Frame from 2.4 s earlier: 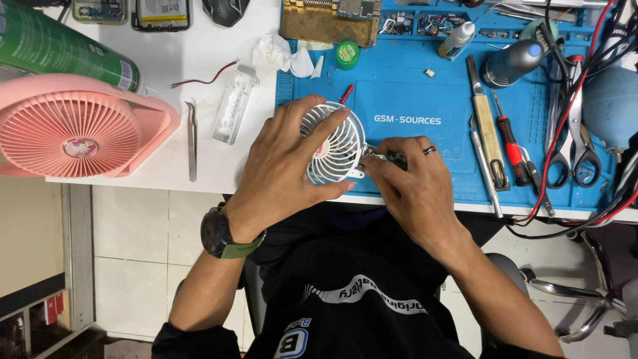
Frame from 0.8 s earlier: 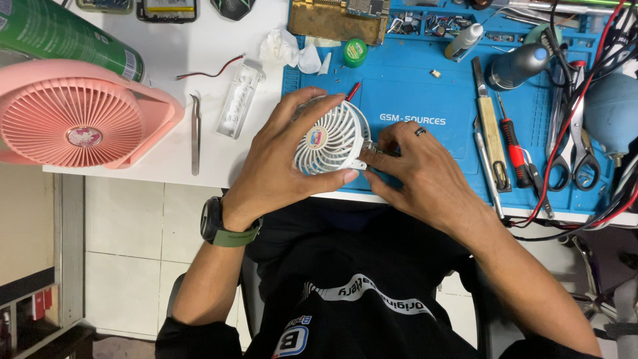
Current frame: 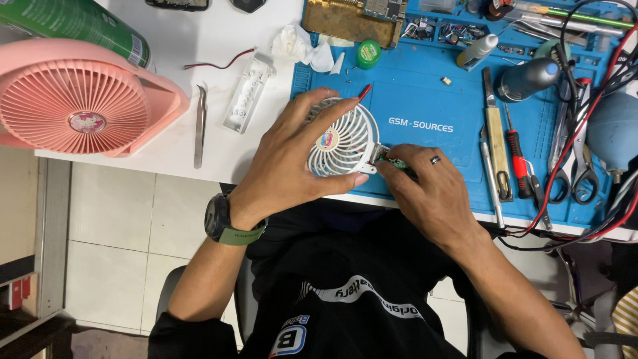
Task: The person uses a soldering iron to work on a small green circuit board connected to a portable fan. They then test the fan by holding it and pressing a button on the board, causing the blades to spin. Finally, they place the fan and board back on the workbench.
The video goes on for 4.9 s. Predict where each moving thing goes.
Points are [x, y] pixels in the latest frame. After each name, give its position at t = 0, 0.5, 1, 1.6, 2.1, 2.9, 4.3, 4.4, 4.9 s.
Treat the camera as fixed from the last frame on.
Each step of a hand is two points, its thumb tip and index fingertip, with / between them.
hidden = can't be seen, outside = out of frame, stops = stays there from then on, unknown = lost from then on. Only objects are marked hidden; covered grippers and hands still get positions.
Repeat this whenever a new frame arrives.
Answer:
left hand: [363, 177]/[356, 103] [363, 178]/[356, 106] [360, 176]/[357, 107] [367, 165]/[355, 93] [367, 164]/[354, 94] [370, 164]/[354, 93] [361, 162]/[342, 86] [364, 161]/[343, 86] [366, 160]/[342, 85]
right hand: [395, 166]/[380, 164] [389, 169]/[396, 162] [383, 162]/[393, 161] [371, 167]/[398, 157] [385, 166]/[394, 154] [385, 167]/[384, 147] [382, 165]/[386, 142] [382, 168]/[383, 145] [399, 165]/[379, 158]

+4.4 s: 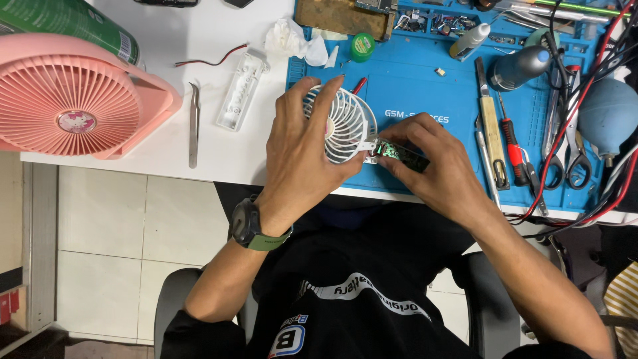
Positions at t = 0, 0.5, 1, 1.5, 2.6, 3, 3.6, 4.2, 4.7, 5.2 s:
white round fan grille: [335, 125] [336, 123] [336, 124] [338, 124] [286, 85] stops
portable fan body with green circuit board: [375, 143] [373, 138] [372, 141] [373, 141] [358, 143] stops
left hand: [363, 154]/[340, 79] [365, 153]/[339, 78] [362, 156]/[340, 81] [363, 155]/[342, 81] [332, 163]/[285, 120] [357, 175]/[313, 124] [364, 170]/[365, 156] [365, 174]/[352, 167] [365, 165]/[356, 167] [356, 168]/[337, 164]
right hand: [381, 161]/[381, 138] [398, 158]/[377, 151] [400, 151]/[383, 154] [389, 160]/[382, 148] [390, 180]/[400, 147] [386, 188]/[395, 154] [390, 177]/[388, 163] [389, 174]/[383, 159] [390, 176]/[380, 169] [385, 183]/[394, 153]

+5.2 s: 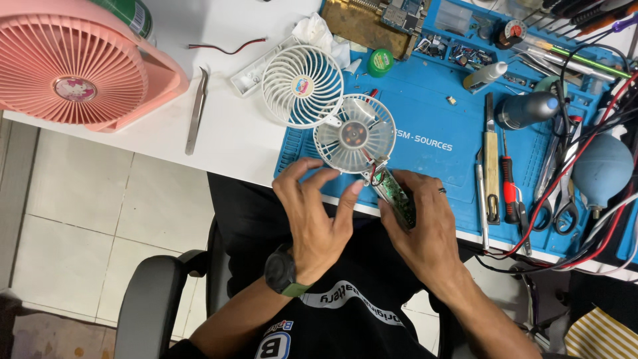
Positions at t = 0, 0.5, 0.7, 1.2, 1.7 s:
portable fan body with green circuit board: [366, 156] [371, 151] [382, 151] [396, 156] [387, 152]
left hand: [360, 182]/[343, 174] [369, 177]/[355, 153] [379, 173]/[394, 169] [396, 173]/[393, 171] [390, 178]/[394, 171]
right hand: [384, 200]/[399, 172] [406, 191]/[408, 162] [406, 192]/[411, 168] [421, 190]/[424, 175] [532, 212]/[537, 194]

